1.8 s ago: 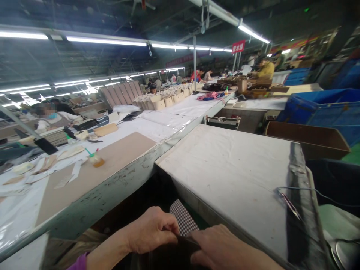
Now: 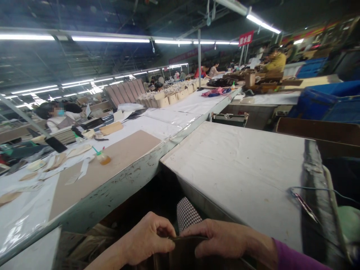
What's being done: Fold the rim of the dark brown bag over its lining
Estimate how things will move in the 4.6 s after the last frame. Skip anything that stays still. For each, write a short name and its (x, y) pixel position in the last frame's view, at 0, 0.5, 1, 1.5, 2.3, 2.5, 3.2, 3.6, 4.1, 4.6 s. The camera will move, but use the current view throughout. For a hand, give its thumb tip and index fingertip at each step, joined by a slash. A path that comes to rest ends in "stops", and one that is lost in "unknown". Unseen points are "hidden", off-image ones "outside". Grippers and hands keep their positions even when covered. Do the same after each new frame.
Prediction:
dark brown bag: (183, 255) (181, 267) (165, 255) (165, 269) (176, 264) (174, 264) (181, 269) outside (168, 264) outside
left hand: (174, 248)/(175, 246) (174, 259)/(175, 252) outside/(148, 249) outside (169, 251)/(167, 248) (168, 250)/(168, 255) (172, 258)/(166, 262) (171, 249)/(160, 255) (140, 252)/(143, 261) (155, 261)/(155, 259)
right hand: (202, 261)/(179, 247) (205, 269)/(186, 265) (180, 239)/(182, 245) (186, 255)/(189, 259) (177, 257)/(182, 256) (181, 261)/(186, 258) (198, 269)/(205, 267) (185, 258)/(194, 263) (199, 253)/(209, 259) (188, 265)/(172, 254)

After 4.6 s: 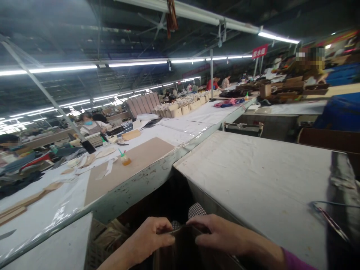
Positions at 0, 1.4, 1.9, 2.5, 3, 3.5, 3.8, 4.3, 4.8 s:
dark brown bag: (187, 253) (194, 232) (193, 235) (195, 232) (191, 237) (193, 235) (194, 236) (199, 237) (196, 235)
left hand: (174, 239)/(173, 240) (187, 212)/(191, 217) (188, 214)/(192, 218) (184, 217)/(189, 217) (185, 218)/(188, 219) (184, 217)/(188, 219) (184, 220)/(188, 222) (185, 216)/(188, 220) (191, 217)/(189, 214)
right hand: (201, 244)/(188, 235) (201, 217)/(199, 221) (201, 217)/(199, 221) (201, 216)/(194, 219) (199, 217)/(193, 220) (200, 218)/(196, 221) (198, 218)/(194, 223) (198, 221)/(194, 224) (196, 223)/(191, 222)

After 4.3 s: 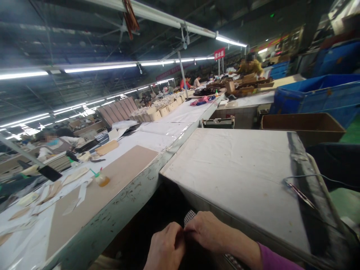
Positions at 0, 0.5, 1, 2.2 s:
left hand: (177, 234)/(181, 238) (182, 235)/(180, 233) (177, 243)/(179, 249) (178, 237)/(182, 239)
right hand: (191, 236)/(187, 240) (189, 241)/(184, 241) (188, 238)/(184, 239) (192, 234)/(185, 227)

